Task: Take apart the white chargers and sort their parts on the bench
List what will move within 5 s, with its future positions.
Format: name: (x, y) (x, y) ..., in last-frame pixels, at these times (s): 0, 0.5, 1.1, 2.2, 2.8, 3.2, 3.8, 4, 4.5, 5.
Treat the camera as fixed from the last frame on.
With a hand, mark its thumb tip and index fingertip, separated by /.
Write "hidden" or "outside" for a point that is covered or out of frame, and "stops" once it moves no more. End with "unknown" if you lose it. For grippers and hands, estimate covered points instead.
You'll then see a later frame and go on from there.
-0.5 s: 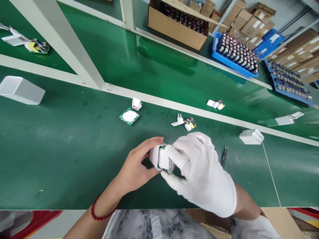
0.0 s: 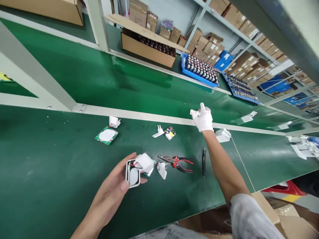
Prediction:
white charger shell: (132, 174) (124, 180) (130, 173) (130, 180) (113, 192) (106, 196) (100, 195) (89, 206) (97, 200) (96, 202)
green circuit board with white plug: (134, 175) (124, 181) (135, 174) (130, 177) (115, 191) (105, 192) (105, 192) (88, 207) (96, 196) (96, 196)
circuit board with yellow transformer and plug: (198, 113) (205, 114) hidden (190, 134) stops
left hand: (129, 176)/(135, 157) (115, 170)/(124, 160) (123, 171)/(130, 156) (133, 182)/(126, 161) (106, 193)/(111, 174) (70, 213)/(86, 185) (62, 228)/(63, 197) (84, 222)/(77, 186) (82, 203)/(94, 189) (84, 201)/(96, 192)
right hand: (191, 113)/(201, 106) (201, 109)/(202, 108) (175, 145)/(176, 129) (135, 186)/(126, 165) (121, 204)/(118, 180) (109, 206)/(99, 202) (115, 202)/(93, 198) (113, 195)/(99, 190) (92, 199)/(90, 188) (88, 204)/(89, 186)

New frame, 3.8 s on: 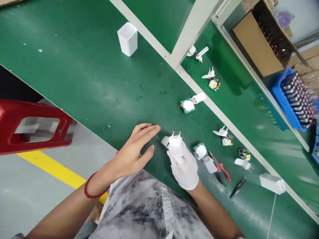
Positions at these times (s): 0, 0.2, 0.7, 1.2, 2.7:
white charger shell: (169, 144) (173, 147) (171, 147) (170, 148) (264, 137)
green circuit board with white plug: (173, 145) (172, 147) (171, 144) (171, 144) (275, 135)
left hand: (153, 146)/(163, 128) (167, 154)/(174, 128) (170, 141)/(173, 137) (170, 141)/(175, 141) (197, 139)/(191, 133)
right hand: (173, 156)/(169, 143) (187, 153)/(185, 143) (173, 144)/(170, 134) (173, 146)/(170, 133) (279, 134)/(281, 134)

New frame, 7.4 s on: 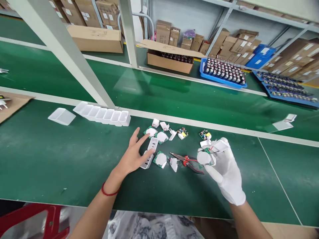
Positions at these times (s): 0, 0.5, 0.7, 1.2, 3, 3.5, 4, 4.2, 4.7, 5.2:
white charger shell: (153, 144) (150, 145) (150, 146) (148, 148) (156, 155) (155, 152) (157, 154) (155, 154) (154, 160) (163, 153)
green circuit board with white plug: (210, 168) (173, 154) (166, 152) (157, 149) (156, 150) (154, 149) (153, 148) (154, 153) (152, 157) (163, 148)
left hand: (153, 147)/(151, 135) (154, 151)/(156, 138) (154, 148)/(155, 137) (156, 145)/(156, 134) (173, 168)/(168, 148) (174, 168)/(168, 148) (174, 167)/(167, 147) (175, 163)/(164, 145) (160, 157)/(168, 145) (162, 151)/(167, 139)

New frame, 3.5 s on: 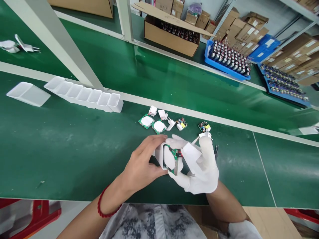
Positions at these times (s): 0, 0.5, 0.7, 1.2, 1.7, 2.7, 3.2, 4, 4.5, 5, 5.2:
white charger shell: hidden hidden hidden hidden hidden (168, 171) (194, 141) (193, 96) (201, 88) stops
white charger shell: (142, 158) (142, 158) (142, 158) (142, 158) (142, 158) (142, 158) (142, 158) (140, 159) (144, 161) (142, 163) (130, 157)
green circuit board with white plug: hidden hidden hidden hidden hidden hidden (199, 125) (197, 89) (206, 79) stops
green circuit board with white plug: (10, 46) (10, 46) (10, 46) (10, 46) (10, 46) (10, 46) (10, 46) (10, 46) (10, 46) (10, 46) (110, 56)
left hand: (174, 163)/(169, 142) (173, 162)/(168, 140) (175, 157)/(163, 137) (159, 151)/(168, 137) (161, 144)/(167, 131) (167, 139)/(165, 127) (161, 152)/(165, 149) (142, 166)/(146, 143) (146, 166)/(148, 152) (140, 169)/(143, 151) (133, 163)/(131, 147)

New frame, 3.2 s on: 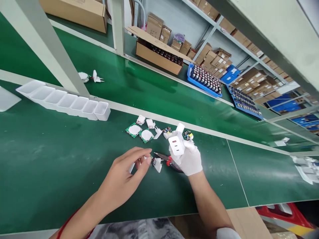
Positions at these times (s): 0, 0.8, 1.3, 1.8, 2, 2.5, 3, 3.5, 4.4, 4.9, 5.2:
white charger shell: (176, 145) (178, 108) (183, 103) stops
white charger shell: (132, 167) (127, 169) (131, 171) (128, 173) (116, 167) (111, 153) (139, 153) (138, 159) (140, 158) (145, 157) (145, 157)
green circuit board with white plug: (179, 131) (181, 102) (186, 97) stops
green circuit board with white plug: (84, 77) (84, 77) (84, 77) (84, 77) (114, 78) hidden (157, 149) (161, 144) (152, 158) (155, 155) (155, 155)
left hand: (149, 159)/(152, 156) (128, 177)/(133, 152) (132, 177)/(135, 161) (125, 181)/(130, 161) (117, 174)/(117, 156) (115, 161)/(109, 142) (141, 159)/(138, 142) (148, 173)/(141, 157) (148, 166)/(148, 146) (150, 162)/(152, 145) (150, 163)/(151, 145)
right hand: (183, 140)/(177, 135) (179, 108)/(182, 105) (172, 133)/(169, 129) (145, 104)/(143, 101) (130, 98)/(128, 89) (141, 112)/(143, 97) (164, 164)/(167, 137) (166, 158)/(170, 134) (159, 165)/(155, 154) (160, 161)/(156, 154) (160, 161)/(156, 154)

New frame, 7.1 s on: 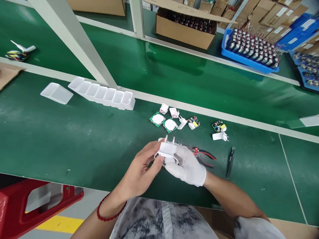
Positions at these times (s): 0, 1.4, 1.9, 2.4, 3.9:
white charger shell: (166, 158) (141, 161) (138, 164) (140, 163) (203, 86)
green circuit board with white plug: (167, 155) (143, 162) (139, 161) (141, 160) (210, 80)
left hand: (161, 155)/(170, 143) (93, 169)/(95, 160) (140, 174)/(134, 156) (143, 166)/(138, 154) (157, 163)/(157, 162)
right hand: (164, 165)/(156, 156) (151, 168)/(143, 161) (142, 164)/(140, 153) (140, 160)/(140, 149) (203, 84)/(211, 75)

